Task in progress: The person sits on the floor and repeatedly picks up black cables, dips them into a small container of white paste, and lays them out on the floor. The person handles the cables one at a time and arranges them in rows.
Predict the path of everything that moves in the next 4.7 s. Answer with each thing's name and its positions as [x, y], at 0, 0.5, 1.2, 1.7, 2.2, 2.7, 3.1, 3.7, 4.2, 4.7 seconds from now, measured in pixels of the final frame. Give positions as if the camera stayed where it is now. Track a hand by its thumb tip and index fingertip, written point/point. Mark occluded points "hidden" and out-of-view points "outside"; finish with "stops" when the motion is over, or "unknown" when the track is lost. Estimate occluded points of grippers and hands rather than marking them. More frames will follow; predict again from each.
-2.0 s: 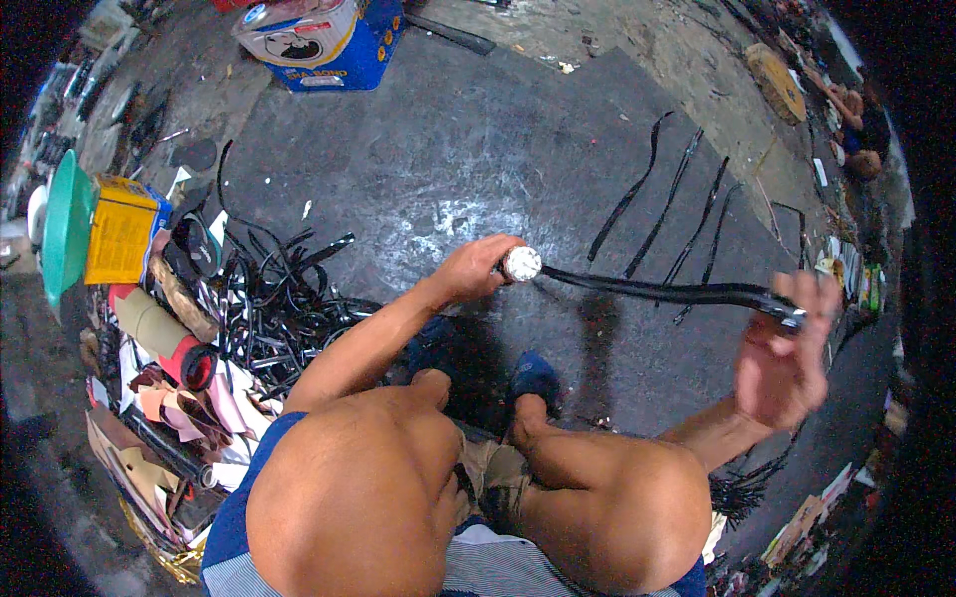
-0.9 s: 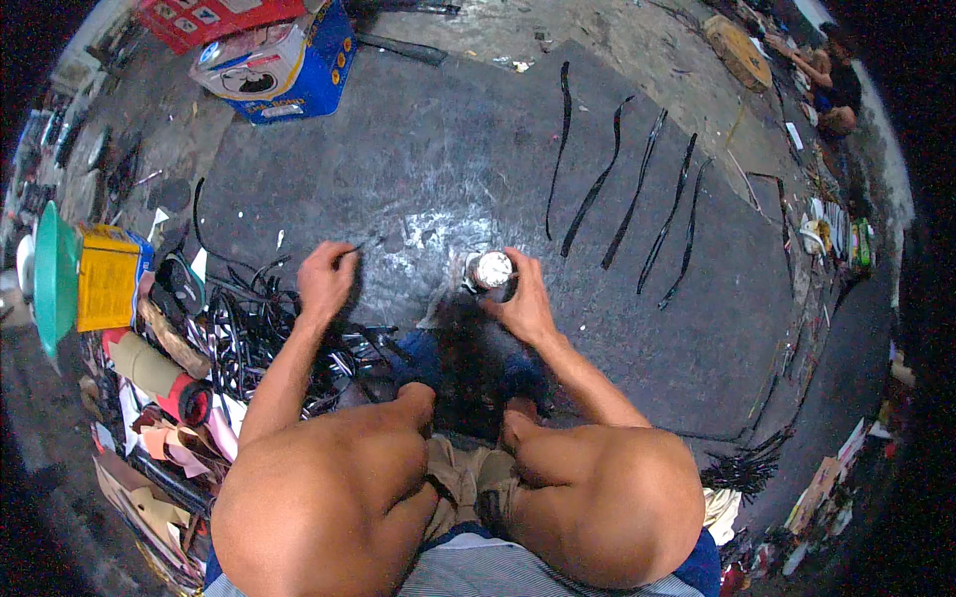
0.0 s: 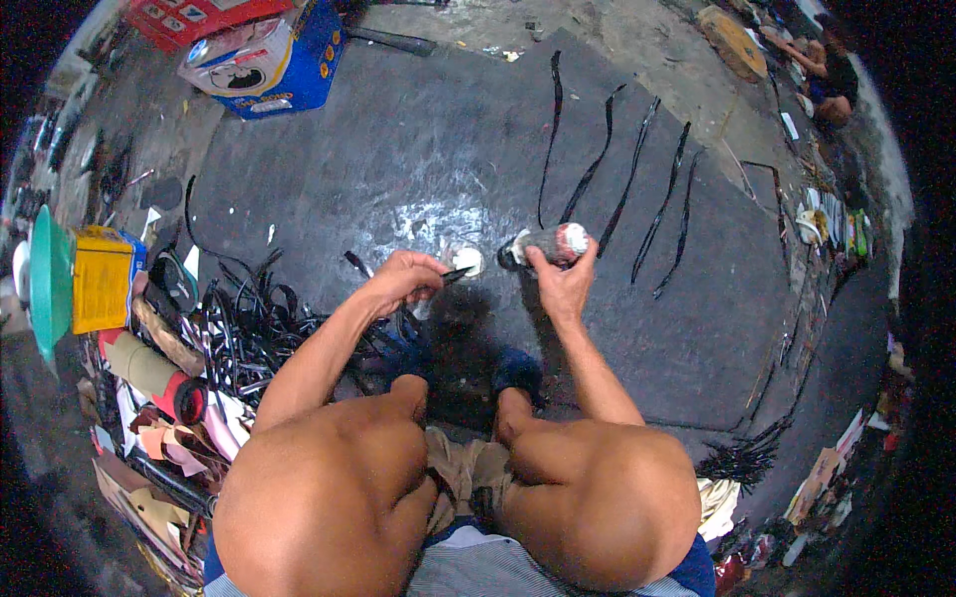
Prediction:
glue applicator bottle with white end: [545, 246] [477, 256] [479, 258] [484, 257] [482, 258] [482, 258] [494, 246] [528, 238] [490, 247] [476, 256]
black flat cable: [411, 303] [408, 305] [402, 295] [585, 229] [596, 38] [495, 127] stops
black flat cable: hidden hidden hidden hidden hidden [248, 258] [409, 233] [442, 274] [342, 297] [369, 281]
left hand: [438, 280]/[450, 273] [454, 261]/[454, 245] [472, 270]/[479, 242] [473, 272]/[484, 243] [305, 254]/[292, 225] [257, 262]/[251, 256] [420, 245]/[421, 228] [442, 284]/[453, 267] [443, 259]/[445, 258] [475, 275]/[476, 239]
right hand: [526, 250]/[569, 231] [464, 272]/[493, 233] [515, 256]/[529, 244] [770, 209]/[767, 157] outside [507, 220]/[512, 209] [476, 261]/[505, 229] [508, 246]/[549, 220] [469, 265]/[503, 227] [492, 270]/[503, 241]

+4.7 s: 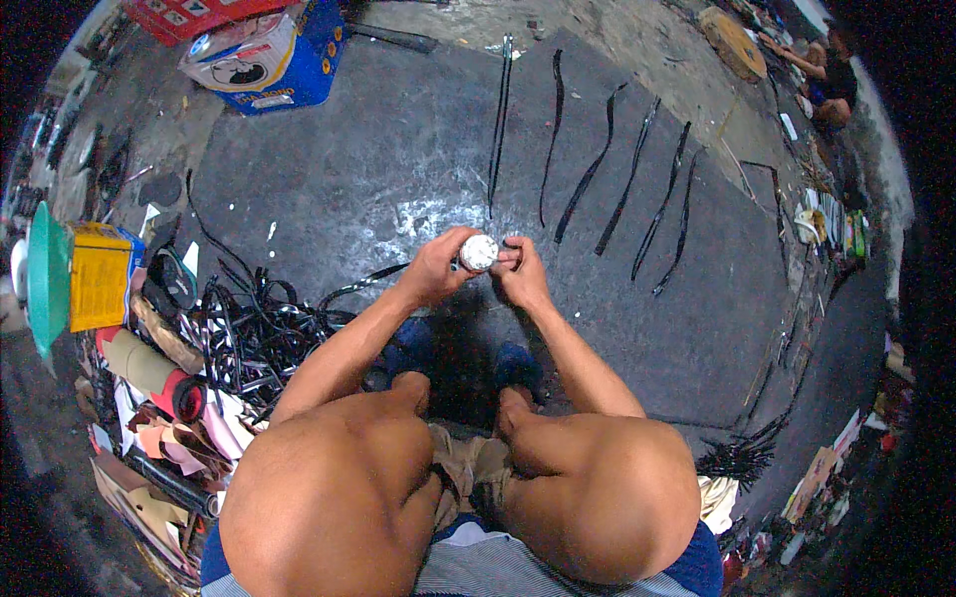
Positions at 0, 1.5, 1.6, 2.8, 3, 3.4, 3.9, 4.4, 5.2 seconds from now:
glue applicator bottle with white end: [478, 252] [493, 256] [493, 256] [529, 236] [495, 234] [548, 250] [482, 250] stops
black flat cable: [373, 276] [836, 264] [828, 274] [735, 253] stops
black flat cable: hidden [275, 280] [297, 286] [419, 256] [430, 297] [446, 285] [444, 258] [404, 278] [605, 153]
left hand: [477, 272]/[479, 236] [300, 338]/[289, 308] [311, 350]/[312, 317] [424, 249]/[424, 232] [441, 276]/[449, 255] [442, 291]/[456, 279] [445, 265]/[449, 250] [470, 267]/[477, 239] [474, 266]/[476, 236]
right hand: [494, 267]/[505, 238] [848, 273]/[849, 279] [848, 273]/[849, 279] [523, 240]/[550, 224] [482, 243]/[522, 212] [540, 255]/[574, 239] [471, 266]/[496, 229] [495, 260]/[501, 249] [755, 77]/[728, 39]

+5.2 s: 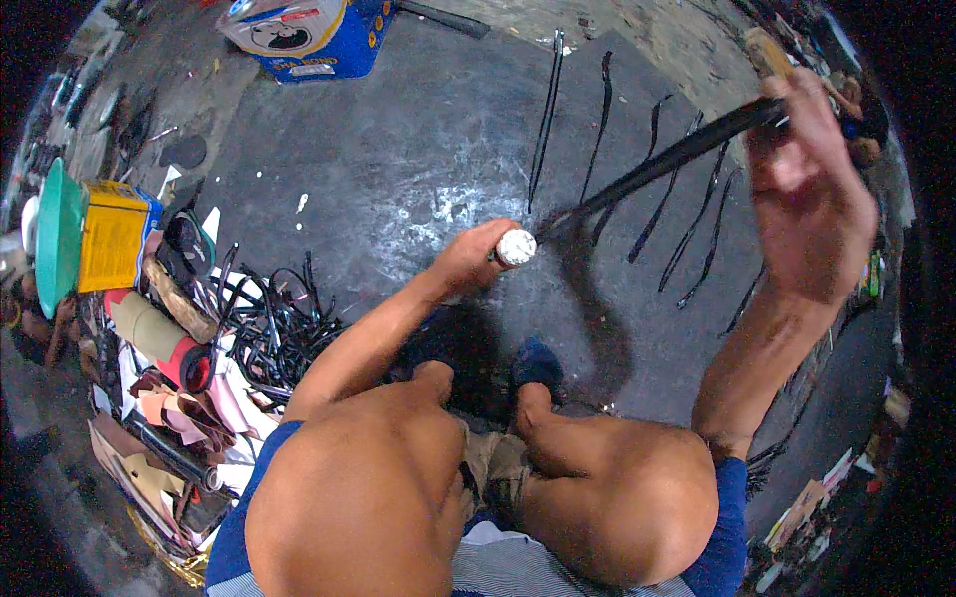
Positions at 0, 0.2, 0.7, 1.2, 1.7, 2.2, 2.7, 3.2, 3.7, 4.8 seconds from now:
glue applicator bottle with white end: [514, 248] [508, 245] [515, 248] [515, 248] [563, 235] [569, 247] [580, 252] [580, 250] [542, 241] [509, 251]
black flat cable: [657, 164] [604, 133] [497, 88] [485, 105] stops
black flat cable: hidden hidden [420, 322] [412, 330] [450, 304] [448, 309] [447, 303] [466, 259] [478, 275] hidden
left hand: [509, 259]/[514, 229] [508, 267]/[510, 230] [425, 333]/[418, 314] [422, 337]/[421, 318] [438, 324]/[442, 319] [433, 328]/[443, 309] [435, 326]/[438, 314] [455, 274]/[448, 275] [484, 276]/[490, 256] [512, 268]/[520, 225]

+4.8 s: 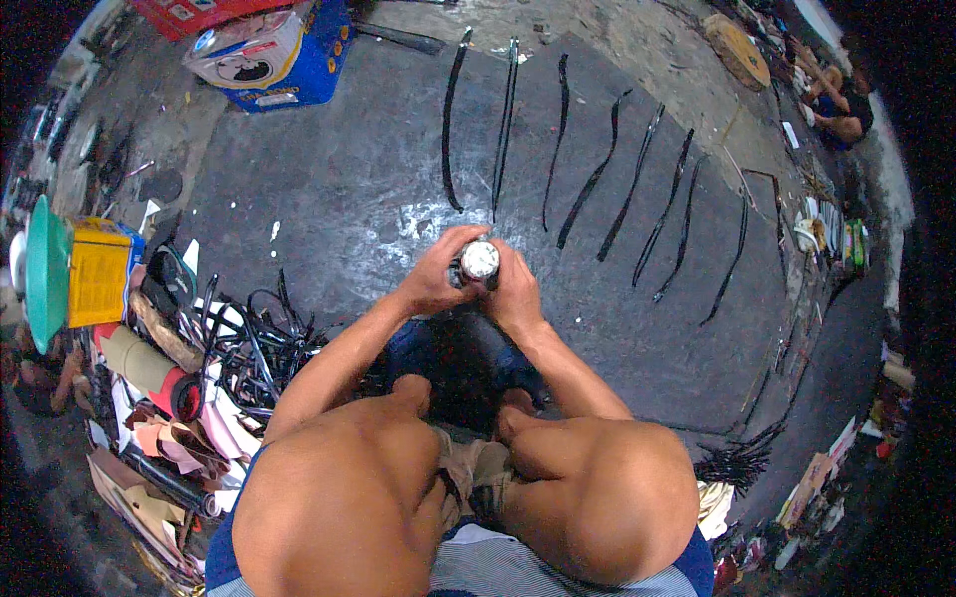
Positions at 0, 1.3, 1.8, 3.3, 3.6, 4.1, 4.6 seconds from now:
glue applicator bottle with white end: [478, 261] [488, 256] [486, 256] [522, 234] [489, 244] [535, 243] [473, 256]
black flat cable: hidden [510, 256] [653, 153] [526, 134] stops
black flat cable: hidden hidden hidden [427, 260] [430, 294] [461, 265] [342, 302]
left hand: [479, 278]/[483, 235] [480, 272]/[487, 242] [480, 275]/[487, 241] [428, 266]/[432, 251] [441, 283]/[450, 267] [452, 265]/[450, 265] [476, 277]/[478, 236]
right hand: [476, 280]/[492, 244] [577, 241]/[598, 206] [831, 83]/[814, 50] [505, 241]/[536, 224] [475, 254]/[518, 222] [520, 251]/[560, 228] [480, 279]/[490, 239]

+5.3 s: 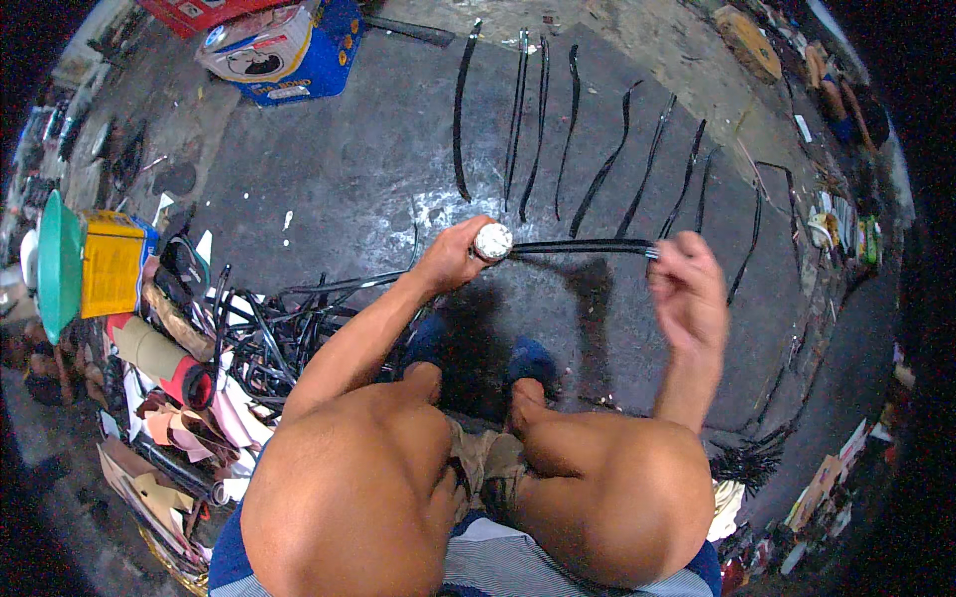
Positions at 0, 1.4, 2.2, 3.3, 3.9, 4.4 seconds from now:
glue applicator bottle with white end: [491, 242] [460, 241] [508, 237] [488, 249] stops
black flat cable: [523, 248] [771, 281] stops
black flat cable: hidden hidden [443, 287] [366, 270] [549, 249] [755, 206]
left hand: [495, 256]/[494, 226] [166, 258]/[159, 240] [460, 273]/[475, 255] [490, 265]/[496, 229] [485, 261]/[494, 229] [461, 293]/[450, 251]
right hand: [660, 250]/[676, 250] [618, 286]/[630, 271] [497, 244]/[537, 217] [500, 266]/[515, 233] [670, 262]/[683, 244] [876, 191]/[876, 192]

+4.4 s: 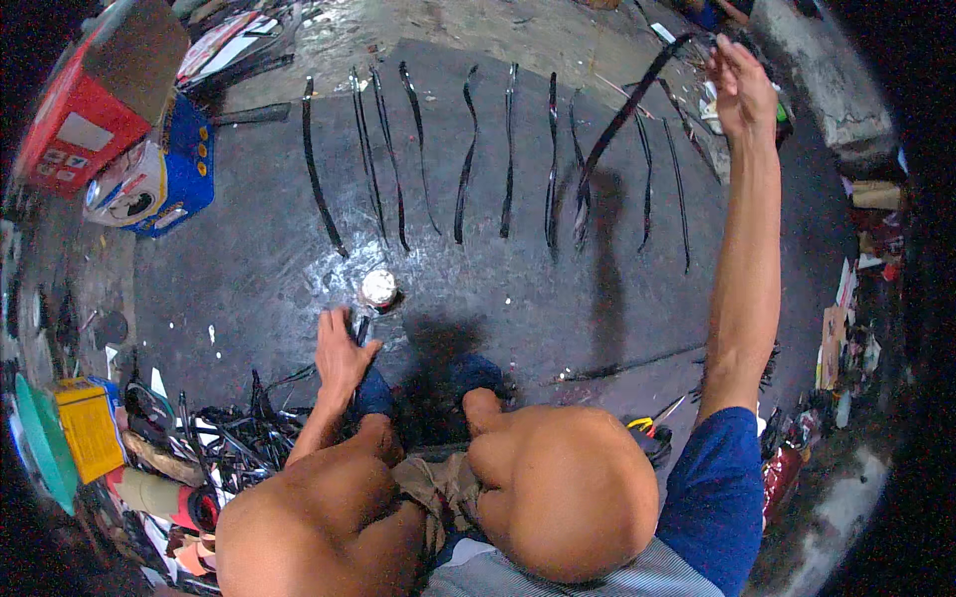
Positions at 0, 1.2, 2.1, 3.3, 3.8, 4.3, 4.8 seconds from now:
glue applicator bottle with white end: [379, 290] [396, 266] [411, 262] [389, 289] [375, 291] stops
black flat cable: [615, 127] [557, 174] stops
black flat cable: [360, 336] [332, 338] [326, 366] [398, 285] [522, 131] [455, 27] [433, 134]
black flat cable: hidden hidden hidden hidden hidden [314, 377] [241, 300]
left hand: [374, 342]/[346, 310] [349, 315]/[349, 296] [365, 303]/[364, 304] [380, 306]/[373, 280] [344, 324]/[322, 286] [296, 375]/[291, 366] [201, 298]/[201, 287]
right hand: [727, 42]/[728, 44] [381, 291]/[397, 254] [398, 281]/[422, 240] [520, 221]/[528, 207] outside [529, 14]/[554, 14] [436, 210]/[451, 201]

